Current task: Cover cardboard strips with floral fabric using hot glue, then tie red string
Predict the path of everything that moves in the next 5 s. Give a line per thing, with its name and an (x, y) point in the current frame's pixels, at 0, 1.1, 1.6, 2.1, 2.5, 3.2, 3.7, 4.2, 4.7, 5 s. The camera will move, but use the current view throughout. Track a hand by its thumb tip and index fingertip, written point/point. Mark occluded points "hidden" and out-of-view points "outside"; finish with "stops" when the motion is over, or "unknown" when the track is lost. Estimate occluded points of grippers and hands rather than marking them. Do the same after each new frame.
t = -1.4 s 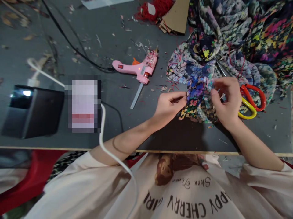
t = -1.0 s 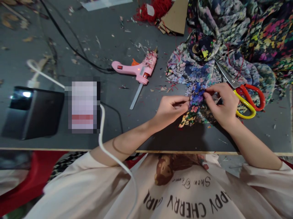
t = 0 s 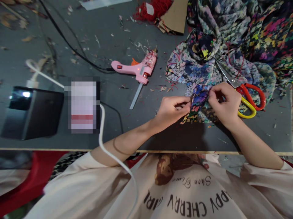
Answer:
cardboard strip backed with floral fabric: (197, 102) (195, 99) (195, 97) (188, 88) (189, 89) (184, 84) (186, 85) (185, 85) (193, 101) (193, 101)
left hand: (190, 104)/(190, 109) (191, 99)/(190, 104) (195, 98)/(193, 104) unknown
right hand: (211, 92)/(209, 97) (219, 84)/(216, 80) (200, 97)/(200, 92) (187, 113)/(192, 109) (187, 109)/(191, 112) (192, 107)/(195, 113) (192, 109)/(193, 118) (202, 93)/(200, 90) (202, 92)/(203, 96) (202, 92)/(202, 95)

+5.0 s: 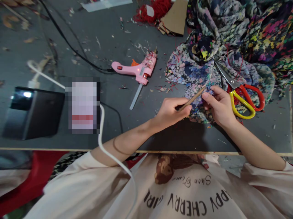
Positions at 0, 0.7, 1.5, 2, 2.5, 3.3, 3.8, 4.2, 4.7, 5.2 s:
pink hot glue gun: (141, 69) (142, 65) (160, 86) (158, 98) (164, 102) (163, 101) (162, 102) (162, 102) (165, 106) (163, 102)
cardboard strip backed with floral fabric: (193, 102) (200, 106) (202, 105) (200, 106) (201, 109) (200, 110) (200, 110) (200, 110) (198, 109) (198, 109)
left hand: (193, 106)/(182, 114) (147, 68)/(153, 60) (167, 86)/(166, 82) (171, 103)/(168, 97) (169, 97)/(166, 100) (170, 97)/(167, 100) (169, 97)/(166, 101) (170, 96)/(166, 101) (170, 100)/(167, 104) (169, 96)/(164, 101)
right hand: (201, 93)/(201, 95) (206, 91)/(207, 92) (205, 90)/(203, 91) (201, 91)/(201, 93) (200, 94)/(200, 96) (198, 95)/(200, 99) (199, 95)/(200, 99) (198, 95)/(200, 100) (200, 94)/(202, 98) (199, 96)/(206, 101)

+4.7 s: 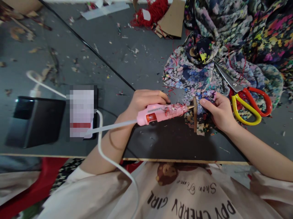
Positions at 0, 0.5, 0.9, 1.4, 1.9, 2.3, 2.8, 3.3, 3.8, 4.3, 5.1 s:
left hand: (167, 107)/(164, 110) (166, 103)/(161, 108) (166, 102)/(161, 108) (165, 103)/(161, 107) (166, 103)/(160, 108) (166, 103)/(160, 109) (166, 104)/(159, 111) (166, 104)/(159, 111) (167, 105)/(159, 111) (167, 106)/(158, 112) (167, 106)/(157, 113)
right hand: (199, 99)/(202, 103) (198, 101)/(206, 106) (198, 102)/(207, 106) (198, 102)/(209, 106) (198, 101)/(208, 106) (197, 101)/(207, 106) (197, 101)/(207, 105) stops

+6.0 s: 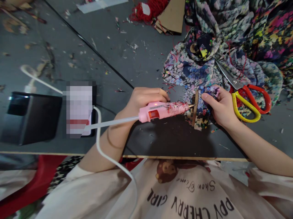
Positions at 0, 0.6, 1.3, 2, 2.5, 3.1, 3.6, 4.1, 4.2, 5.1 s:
cardboard strip backed with floral fabric: (198, 109) (204, 101) (206, 98) (206, 98) (205, 99) (202, 101) (201, 103) (199, 104) (199, 106) (197, 107)
left hand: (167, 105)/(164, 108) (166, 108)/(164, 112) (168, 108)/(159, 114) (168, 108)/(158, 114) (167, 105)/(158, 113) (167, 104)/(157, 112) (166, 105)/(156, 112) (166, 105)/(154, 112) stops
right hand: (201, 94)/(208, 99) (212, 82)/(211, 82) (215, 80)/(213, 80) (215, 80)/(213, 80) (212, 82)/(211, 82) (210, 85)/(211, 86) (209, 86)/(210, 86) (207, 88)/(210, 90) (206, 90)/(209, 92) (203, 93)/(209, 98)

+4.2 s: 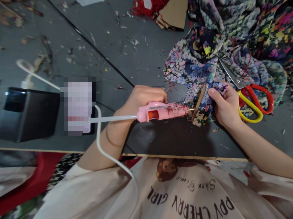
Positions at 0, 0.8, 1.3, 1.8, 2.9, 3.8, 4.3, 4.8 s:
pink hot glue gun: (162, 111) (161, 110) (161, 109) (162, 110) (157, 102) (131, 63) (132, 68) (132, 68)
cardboard strip backed with floral fabric: (201, 105) (199, 106) (198, 107) (200, 105) (214, 95) (201, 97) (195, 105) (139, 101)
left hand: (167, 103)/(155, 111) (167, 101)/(155, 110) (169, 100)/(155, 109) (166, 102)/(154, 110) (167, 97)/(162, 102) (134, 68)/(115, 49) (168, 85)/(176, 86) (141, 96)/(139, 102)
right hand: (209, 89)/(211, 91) (206, 92)/(212, 98) (205, 93)/(212, 99) (207, 91)/(211, 96) (221, 79)/(208, 79) (210, 90)/(213, 86) (204, 94)/(209, 91) (175, 118)/(174, 120)

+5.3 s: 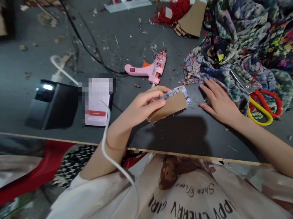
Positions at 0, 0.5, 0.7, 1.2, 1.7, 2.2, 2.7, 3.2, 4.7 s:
cardboard strip backed with floral fabric: (168, 106) (189, 110) (188, 108) (188, 107) (189, 104) (188, 104) (187, 104) (187, 104) (193, 100)
left hand: (166, 101)/(164, 106) (187, 104)/(184, 110) (186, 101)/(183, 108) (185, 99)/(183, 104) (187, 98)/(186, 99) (187, 116)/(196, 107) (189, 119)/(196, 108) (182, 118)/(186, 111) (181, 110)/(196, 91)
right hand: (200, 103)/(198, 86) (204, 112)/(204, 102) (206, 116)/(204, 102) (203, 113)/(206, 116) (207, 114)/(210, 119) (207, 120)/(201, 113) (206, 118)/(201, 113) (205, 115)/(198, 110) (208, 108)/(196, 99)

